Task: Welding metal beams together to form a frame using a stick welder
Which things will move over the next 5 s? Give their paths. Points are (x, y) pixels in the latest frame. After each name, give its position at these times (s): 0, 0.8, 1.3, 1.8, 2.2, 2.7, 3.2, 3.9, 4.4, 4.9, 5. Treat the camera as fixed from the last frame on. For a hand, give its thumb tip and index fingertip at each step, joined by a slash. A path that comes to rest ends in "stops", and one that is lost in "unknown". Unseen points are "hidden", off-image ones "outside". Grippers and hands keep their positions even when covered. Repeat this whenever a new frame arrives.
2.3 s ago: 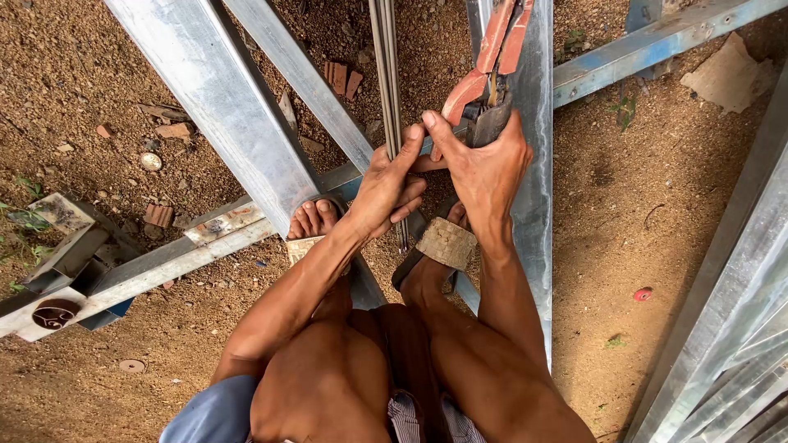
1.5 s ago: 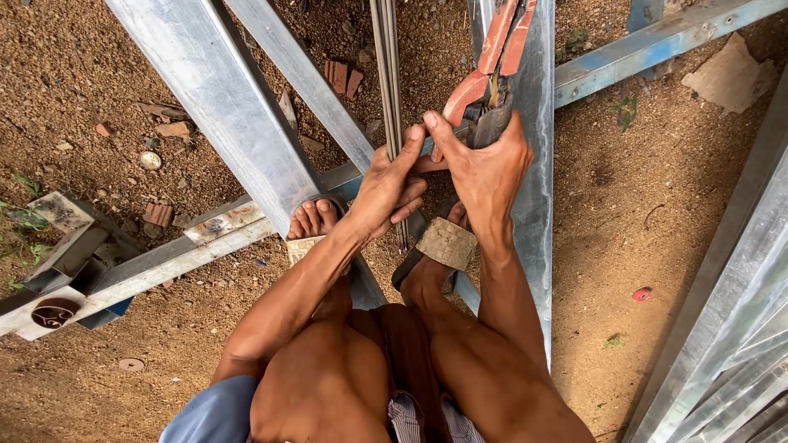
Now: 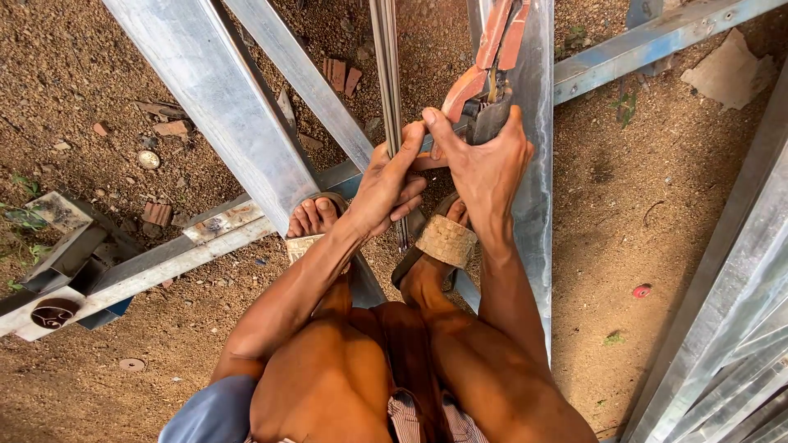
left hand: (420, 120)/(436, 137) (422, 125)/(418, 148) (422, 116)/(419, 139) stops
right hand: (425, 108)/(506, 103) (425, 109)/(492, 104) (426, 110)/(491, 104) (427, 112)/(489, 103) (425, 110)/(500, 106) (425, 112)/(497, 103) (426, 114)/(483, 111) (424, 112)/(492, 103) (428, 111)/(493, 106) (427, 115)/(490, 108) (427, 109)/(497, 105)

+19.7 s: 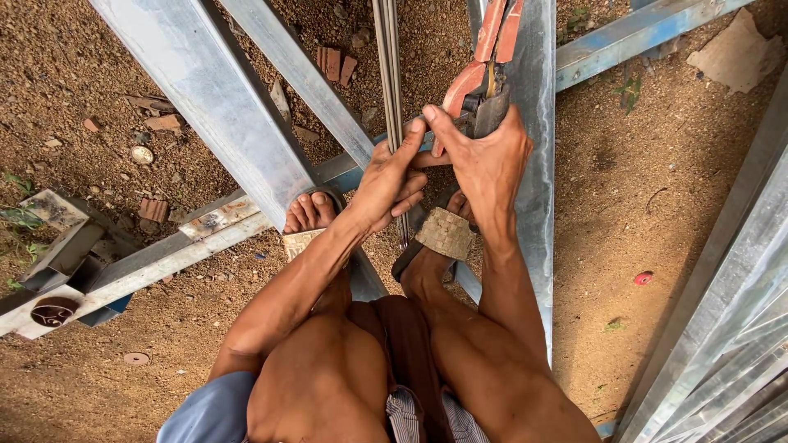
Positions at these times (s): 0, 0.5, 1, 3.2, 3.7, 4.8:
red electrode holder: (486, 75) (489, 77) (518, 97) (138, 188) (201, 224) (205, 232)
bundle of welding rods: (393, 108) (394, 109) (426, 86) (253, 257) (219, 307) (219, 320)
left hand: (424, 111)/(422, 132) (421, 113)/(420, 136) (461, 150)/(465, 128) (159, 226)/(192, 259) (205, 271)/(229, 296) (197, 289)/(195, 277)
right hand: (427, 105)/(494, 98) (430, 110)/(493, 99) (484, 143)/(505, 109) outside outside outside

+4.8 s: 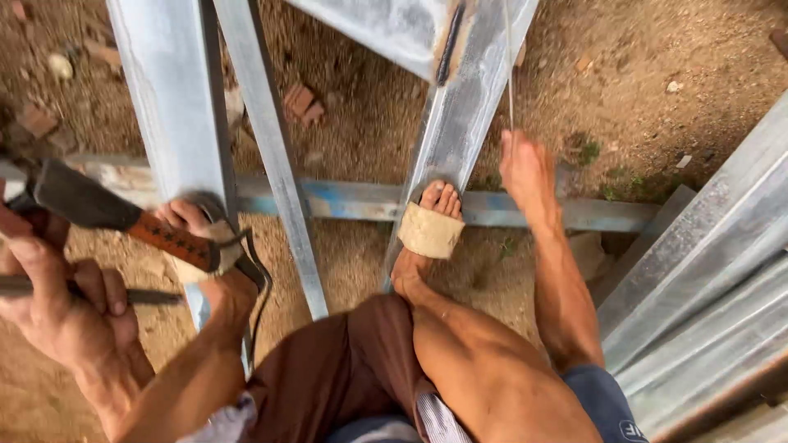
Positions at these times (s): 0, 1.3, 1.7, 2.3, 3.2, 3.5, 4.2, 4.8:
red electrode holder: (76, 199) (71, 226) (62, 202) outside outside (19, 188) (72, 125) (113, 104)
bundle of welding rods: (37, 288) (39, 315) outside outside outside outside outside outside
single welding rod: (510, 68) (751, 251) (729, 194) (507, 47) (682, 65) (531, 46) outside outside
left hand: (32, 251)/(37, 236) (13, 249)/(21, 224) (47, 237)/(76, 254) outside/(26, 240) outside/(24, 261) (18, 262)/(49, 245) (42, 193)/(64, 170) (75, 171)/(100, 147)
right hand: (541, 142)/(525, 136) (665, 192)/(633, 160) (608, 151)/(604, 138) (537, 129)/(516, 138) (641, 136)/(608, 150) (495, 132)/(485, 146) (163, 39)/(176, 77) (175, 186)/(175, 155)

